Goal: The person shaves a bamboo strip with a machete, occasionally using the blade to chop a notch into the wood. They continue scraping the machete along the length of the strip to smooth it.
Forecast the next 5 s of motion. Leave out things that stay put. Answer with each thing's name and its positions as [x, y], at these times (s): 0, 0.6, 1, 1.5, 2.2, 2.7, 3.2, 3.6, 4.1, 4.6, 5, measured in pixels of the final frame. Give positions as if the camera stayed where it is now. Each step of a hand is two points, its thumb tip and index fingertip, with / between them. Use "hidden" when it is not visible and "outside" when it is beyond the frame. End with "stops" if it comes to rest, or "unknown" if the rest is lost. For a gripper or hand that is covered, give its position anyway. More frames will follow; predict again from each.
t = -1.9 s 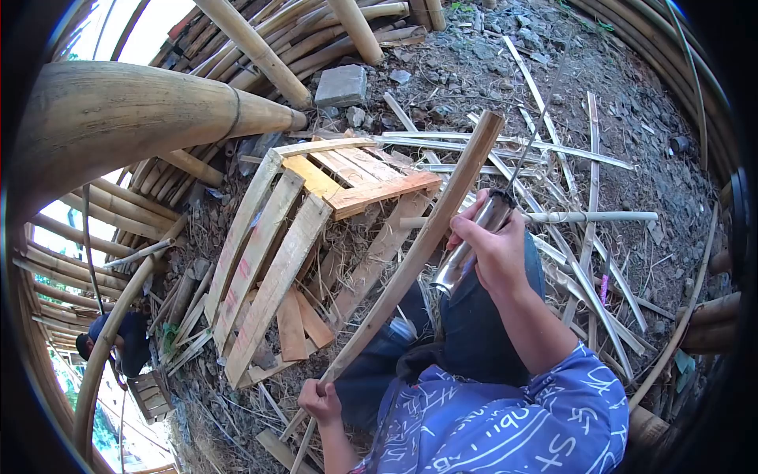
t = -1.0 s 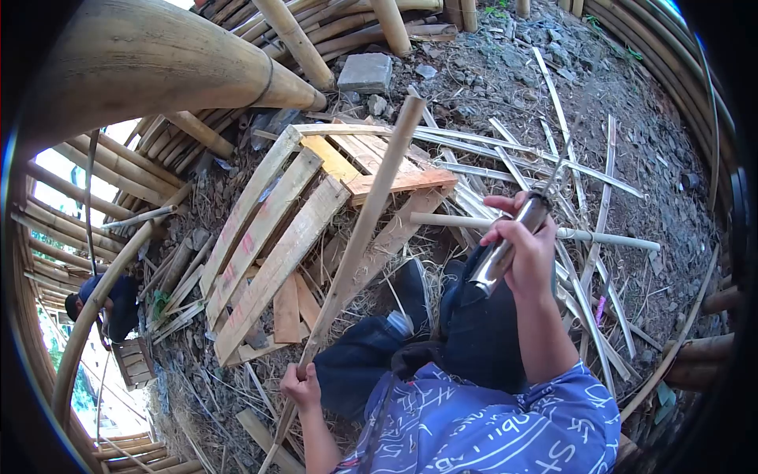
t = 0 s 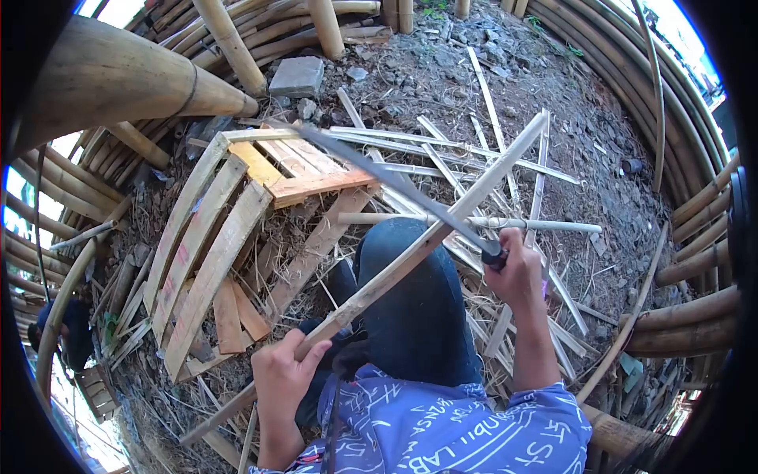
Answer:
machete: [403, 187] [367, 253] [475, 146] [358, 251] [365, 252] [525, 122] [345, 243] [333, 252] [332, 248] [477, 143] [480, 154]
long flat bamboo strip: [391, 275] [390, 280] [385, 279] [396, 264] [389, 270] [395, 255] [389, 236] [390, 243] [380, 259] [374, 257] [384, 242]
left hand: [328, 339]/[302, 348] [333, 353]/[305, 366] [326, 356]/[297, 368] [336, 348]/[316, 359] [333, 355]/[311, 366] [321, 385]/[305, 388] [335, 367]/[326, 378] [343, 372]/[330, 384] [339, 376]/[328, 387] [329, 393]/[321, 403] [307, 385]/[306, 397]
right hand: [492, 254]/[500, 237] [462, 251]/[478, 243] [523, 211]/[527, 212] [469, 255]/[480, 240] [459, 238]/[475, 219] [529, 175]/[533, 177] [446, 265]/[457, 249] [435, 256]/[448, 234] [432, 240]/[449, 224] [488, 176]/[493, 174] [475, 212]/[478, 218]

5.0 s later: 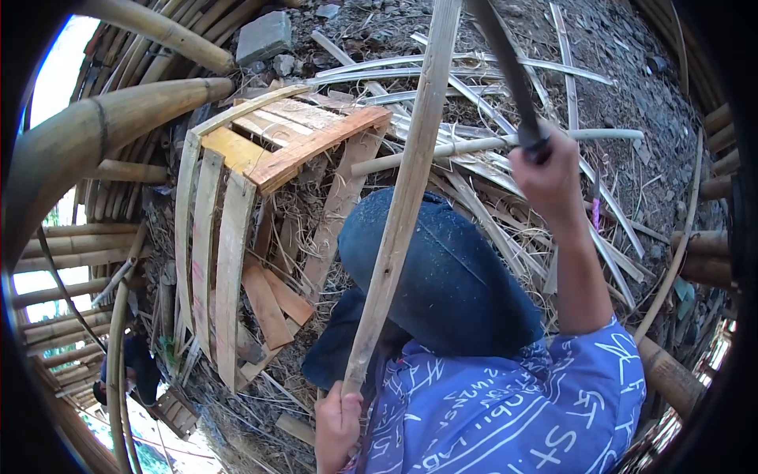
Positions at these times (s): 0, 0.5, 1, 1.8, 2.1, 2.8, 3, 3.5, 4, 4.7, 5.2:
machete: [507, 59] [322, 251] [329, 128] [351, 65] [361, 33] [497, 70] [356, 190] [354, 107] [374, 59] [567, 70] [325, 249]
long flat bamboo strip: [407, 196] [411, 211] [408, 222] [391, 209] [382, 210] [409, 234] [403, 240] [411, 245] [405, 247] [398, 241] [417, 221]
left hand: [353, 388]/[356, 398] [366, 397]/[364, 404] [369, 403]/[366, 409] [362, 410]/[361, 409] [349, 424]/[353, 427] [341, 434]/[345, 446] [341, 434]/[344, 442] [348, 435]/[345, 438] [352, 433]/[354, 434] [338, 429]/[341, 439] [350, 426]/[354, 437]
right hand: [517, 142]/[524, 149] [463, 211]/[471, 188] [479, 127]/[482, 116] [484, 76]/[490, 68] [485, 54]/[490, 48] [537, 150]/[541, 146] [502, 186]/[511, 170] [502, 124]/[511, 115] [505, 87]/[510, 81] [553, 137]/[561, 145] [480, 231]/[492, 215]

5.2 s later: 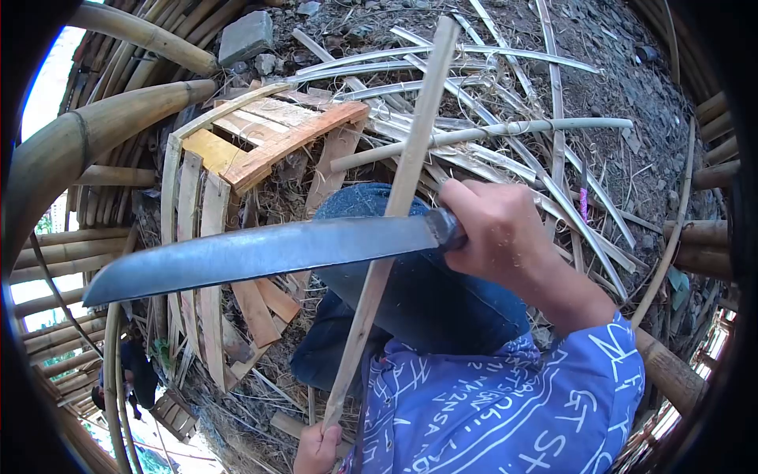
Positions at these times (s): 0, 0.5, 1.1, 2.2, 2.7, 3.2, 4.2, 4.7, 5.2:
machete: [290, 246] [304, 193] [474, 70] [485, 39] [442, 69] [337, 201] [369, 42] [529, 51] [289, 163]
long flat bamboo strip: [394, 216] [403, 230] [419, 232] [414, 237] [420, 224] [426, 237] [412, 228] [416, 235] [380, 220]
left hand: [332, 424]/[338, 434] [342, 428]/[345, 432] [346, 432]/[350, 420] [348, 438]/[348, 438] [344, 424]/[343, 425] [336, 420]/[332, 418] [345, 423]/[339, 418] [332, 426]/[334, 414] [334, 419]/[343, 433]
right hand: [450, 224]/[460, 208] [449, 165]/[461, 143] [505, 102]/[509, 100] [521, 88]/[523, 85] [492, 154]/[496, 147] [487, 199]/[498, 181] [513, 83]/[518, 79] [561, 118]/[565, 118] [467, 182]/[470, 166]

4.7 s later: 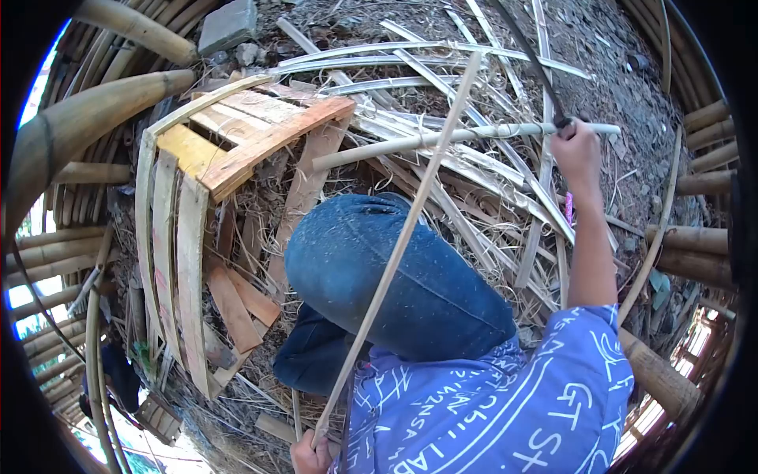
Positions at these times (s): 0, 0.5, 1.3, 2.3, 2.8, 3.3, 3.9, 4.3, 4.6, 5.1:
machete: [531, 57] [276, 172] [284, 102] [493, 68] [273, 162] [463, 58] [434, 106] [320, 246] [306, 184] [317, 93]
long flat bamboo strip: [403, 239] [365, 224] [367, 226] [364, 221] [367, 220] [407, 232] [398, 226] [405, 235] [400, 236] [389, 235]
left hand: [324, 436]/[324, 424] [326, 430]/[335, 442] [342, 431]/[363, 426] [337, 424]/[353, 425] [345, 429]/[360, 430] [349, 429]/[366, 424] [339, 428]/[353, 433] [343, 423]/[355, 428] [338, 428]/[347, 432] [340, 437]/[345, 438]
right hand: [557, 127]/[561, 126] [469, 196]/[474, 181] [461, 100]/[473, 94] [491, 162]/[496, 161] [453, 135]/[460, 113] [487, 77]/[488, 73] [493, 186]/[502, 181] [467, 204]/[483, 185] [468, 152]/[483, 140] [477, 105]/[480, 96]

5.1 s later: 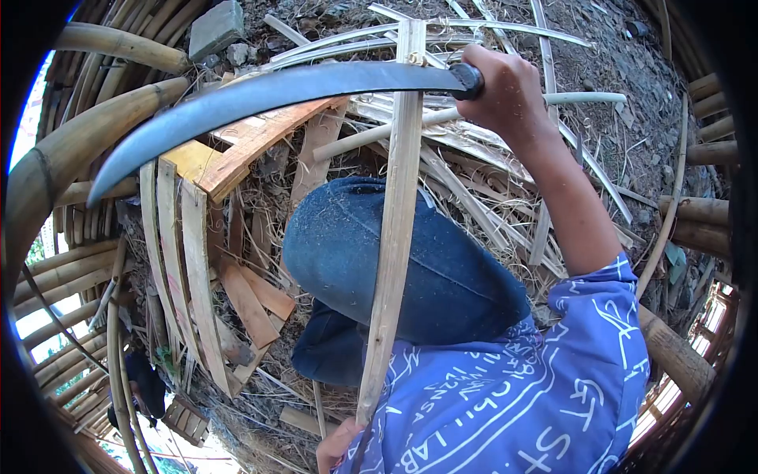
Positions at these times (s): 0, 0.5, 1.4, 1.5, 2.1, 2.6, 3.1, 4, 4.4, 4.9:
machete: [302, 84] [460, 9] [313, 274] [300, 235] [380, 13] [461, 36] [276, 234] [312, 138] [530, 35] [465, 35]
long flat bamboo strip: [398, 219] [383, 216] [392, 212] [395, 222] [391, 225] [380, 198] [396, 202] [410, 219] [350, 209] [292, 196]
left hand: [360, 426]/[365, 427] [351, 424]/[359, 427] [349, 419]/[356, 424] [355, 417]/[361, 420] [348, 451]/[362, 430] [348, 418]/[354, 425] [347, 416]/[350, 414] [345, 410]/[337, 419] [340, 409]/[337, 419] [320, 409]/[327, 418]
right hand: [469, 78]/[471, 68] [490, 52]/[494, 56] [459, 215]/[469, 196] [454, 186]/[469, 166] [444, 47]/[448, 44] [474, 118]/[477, 117] [447, 195]/[453, 170] [499, 130]/[511, 115] [553, 60]/[556, 57] [509, 127]/[510, 125]

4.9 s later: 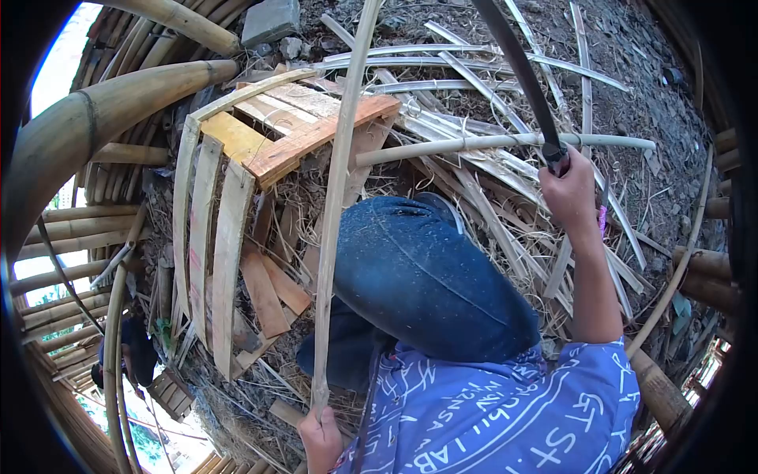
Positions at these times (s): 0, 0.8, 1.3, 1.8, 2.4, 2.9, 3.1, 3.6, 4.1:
machete: [521, 71] [304, 279] [311, 257] [509, 40] [303, 247] [326, 226] [329, 218] [338, 162] [555, 61]
long flat bamboo strip: [335, 196] [396, 214] [395, 232] [400, 220] [397, 209] [410, 231] [409, 237] [406, 239] [412, 235]
left hand: [327, 404]/[331, 415] [346, 398]/[343, 408] [347, 400]/[342, 412] [344, 399]/[340, 411] [358, 383]/[368, 401] [373, 367]/[371, 388] [374, 368]/[371, 391] [372, 369]/[374, 393] [365, 391]/[369, 409]
right hand: [549, 163]/[550, 161] [453, 240]/[464, 216] [461, 201]/[471, 180] [551, 88]/[550, 87] [472, 243]/[481, 226] [471, 198]/[489, 179] [476, 188]/[494, 168] [491, 136]/[505, 128] [563, 62]/[567, 65]

